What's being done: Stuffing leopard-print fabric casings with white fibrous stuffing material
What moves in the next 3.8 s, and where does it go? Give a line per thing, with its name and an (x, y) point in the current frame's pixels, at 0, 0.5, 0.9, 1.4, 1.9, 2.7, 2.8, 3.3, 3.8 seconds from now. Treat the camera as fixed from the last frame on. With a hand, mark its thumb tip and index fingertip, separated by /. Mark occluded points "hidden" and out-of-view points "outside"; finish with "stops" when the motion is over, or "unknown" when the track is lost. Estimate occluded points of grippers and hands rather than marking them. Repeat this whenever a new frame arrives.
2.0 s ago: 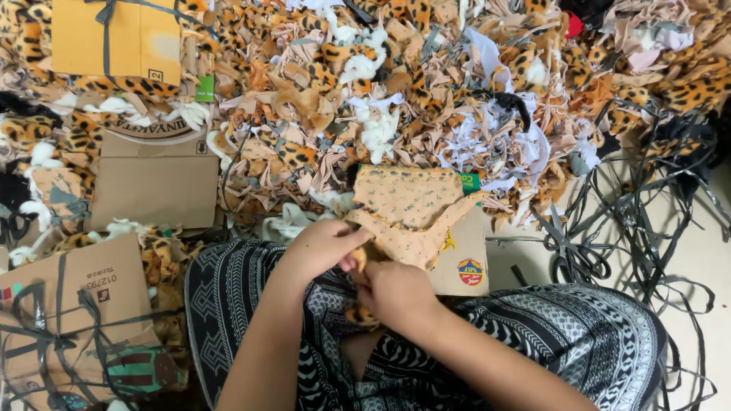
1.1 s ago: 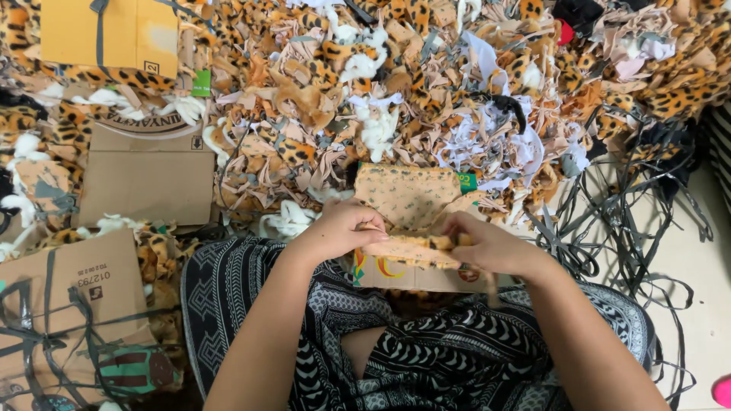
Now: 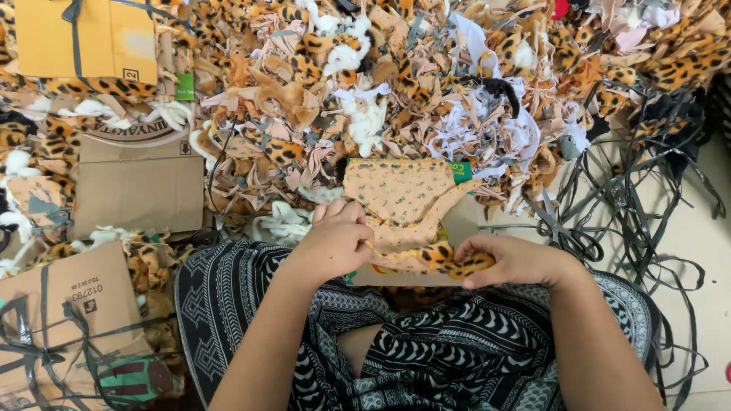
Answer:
curved leopard-print fabric piece: (413, 247) (416, 242) (414, 237) (425, 242) (419, 245) (413, 246) (413, 247) (432, 236) (426, 242)
left hand: (371, 248)/(366, 250) (370, 236)/(368, 234) (446, 267)/(442, 260) (439, 285)/(430, 279) (382, 238)/(379, 218) (367, 228)/(357, 223) (353, 219)/(345, 217) (355, 240)/(359, 225) (357, 240)/(356, 224)
right hand: (460, 280)/(456, 257) (469, 236)/(462, 232) (471, 244)/(462, 214) (476, 219)/(475, 204) (461, 209)/(465, 200) (446, 224)/(443, 212) (446, 224)/(443, 212) (380, 228)/(372, 209) (379, 235)/(382, 218)

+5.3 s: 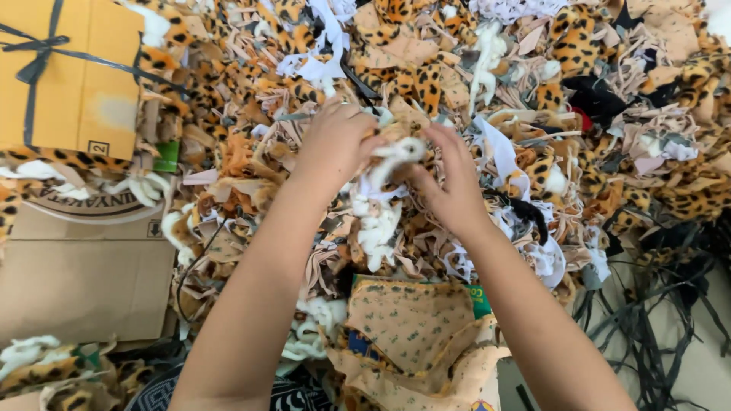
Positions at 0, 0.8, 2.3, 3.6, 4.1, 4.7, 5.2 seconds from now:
wide leopard-print fabric piece: (400, 123) (450, 336) outside (424, 327) (415, 380) (413, 389) (415, 390)
white stuffing clump with black scrap: (394, 156) (366, 141) stops
left hand: (388, 144)/(376, 130) outside/(437, 341) outside (405, 357)/(389, 330) (355, 402)/(358, 400) outside/(368, 384) outside/(363, 375)
right hand: (413, 162)/(421, 126) (502, 305)/(495, 307) (467, 390)/(456, 369) (484, 349)/(487, 339) (470, 403)/(461, 381) outside/(461, 409) outside/(465, 391)

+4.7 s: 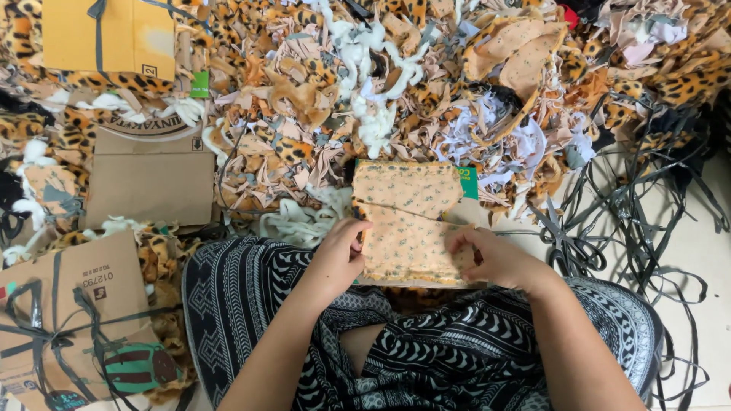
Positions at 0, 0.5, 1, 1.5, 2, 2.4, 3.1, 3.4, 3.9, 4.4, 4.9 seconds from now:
long narrow leopard-print fabric piece: hidden hidden hidden hidden hidden hidden (402, 1) (433, 105) (478, 240) (467, 207) (493, 202)
left hand: (357, 258)/(369, 227) (367, 249)/(364, 220) (389, 275)/(406, 236) (406, 110)/(404, 88) (415, 58)/(411, 53) (402, 72)/(401, 70) (419, 45)/(407, 47) (422, 146)/(448, 121) (438, 275)/(431, 245) (442, 146)/(441, 130) (478, 158)/(485, 138)
right hand: (461, 276)/(448, 250) (457, 255)/(455, 245) (422, 252)/(414, 243) (412, 111)/(411, 97) (430, 39)/(444, 21) (424, 34)/(439, 19) (418, 107)/(411, 94) (486, 114)/(440, 130) (512, 200)/(516, 178) (455, 284)/(454, 269) (452, 274)/(455, 266)

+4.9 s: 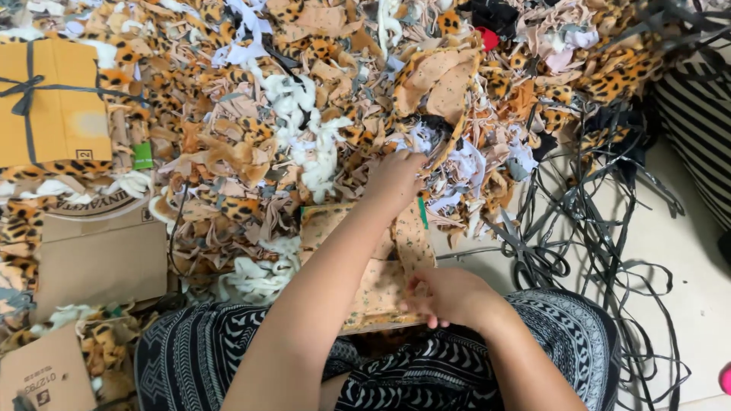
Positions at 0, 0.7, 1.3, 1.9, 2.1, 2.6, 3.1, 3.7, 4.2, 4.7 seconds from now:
long narrow leopard-print fabric piece: (413, 242) (387, 287) stops
white stuffing clump with black scrap: (294, 105) (294, 105) (294, 105) (294, 105) (294, 105) (294, 105) (307, 136) (343, 101) (368, 152) (372, 186)
left hand: (422, 184)/(425, 163) (365, 278)/(349, 235) (283, 246)/(293, 245) (313, 251)/(306, 269) (317, 255)/(306, 263) (294, 197)/(298, 201) (268, 110)/(273, 120) (274, 87)/(283, 131) (323, 152)/(325, 134) (337, 153)/(325, 144)
right hand: (402, 311)/(409, 300) (357, 265)/(393, 222) (443, 209)/(437, 219) (408, 210)/(421, 231) (407, 219)/(434, 217) (312, 151)/(325, 144) (310, 193)/(310, 190) (314, 143)/(313, 112) (322, 216)/(321, 182) (335, 204)/(338, 176)

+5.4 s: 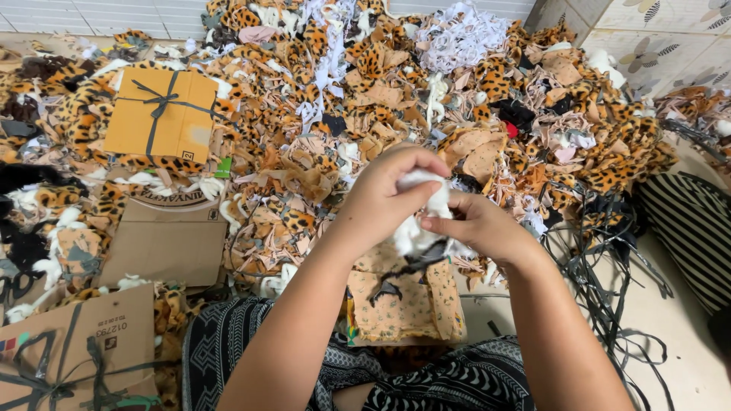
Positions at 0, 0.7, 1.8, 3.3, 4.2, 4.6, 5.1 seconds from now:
white stuffing clump with black scrap: (423, 217) (441, 189) (403, 244) stops
small leopard-print strip: hidden hidden hidden (406, 146) (426, 239) (406, 267) (405, 267)
left hand: (434, 185)/(446, 174) (426, 218)/(424, 193) (374, 257)/(378, 237) (395, 161)/(396, 151) (426, 236)/(419, 224) (378, 272)/(378, 271) (386, 287)/(385, 283)
right hand: (422, 226)/(416, 213) (474, 157)/(466, 161) (427, 241)/(435, 241) (420, 158)/(419, 152) (426, 275)/(420, 230) (428, 277)/(423, 266) (423, 284)/(419, 277)

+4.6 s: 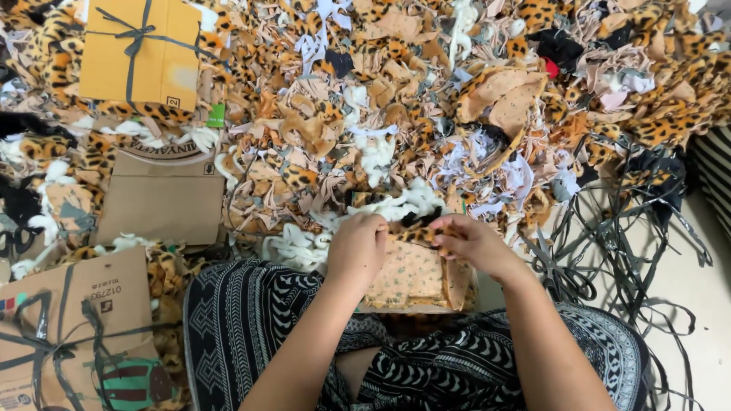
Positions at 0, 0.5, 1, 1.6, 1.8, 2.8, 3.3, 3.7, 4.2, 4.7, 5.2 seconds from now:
small leopard-print strip: hidden hidden (424, 127) (405, 54) (412, 101) (409, 235) (418, 214) (418, 214) (418, 214) (418, 214) hidden
white stuffing strand: (377, 160) (377, 160) (377, 160) (377, 160) (377, 160) (377, 160) (377, 160) (383, 150) (408, 100) (456, 177) (436, 234)
left hand: (383, 235)/(383, 233) (392, 250)/(392, 245) (412, 186)/(413, 184) (438, 74)/(444, 109) (454, 118)/(450, 164) (371, 232)/(366, 229) (395, 206)/(393, 210) (382, 152)/(372, 148) (414, 65)/(423, 60) (457, 189)/(459, 176) (398, 248)/(400, 233)
right hand: (438, 241)/(434, 228) (433, 247)/(428, 239) (424, 165)/(422, 154) (449, 134)/(444, 117) (447, 168)/(464, 108) (448, 234)/(457, 229) (436, 205)/(438, 199) (414, 160)/(412, 155) (402, 137)/(404, 131) (451, 209)/(469, 127) (477, 231)/(470, 215)

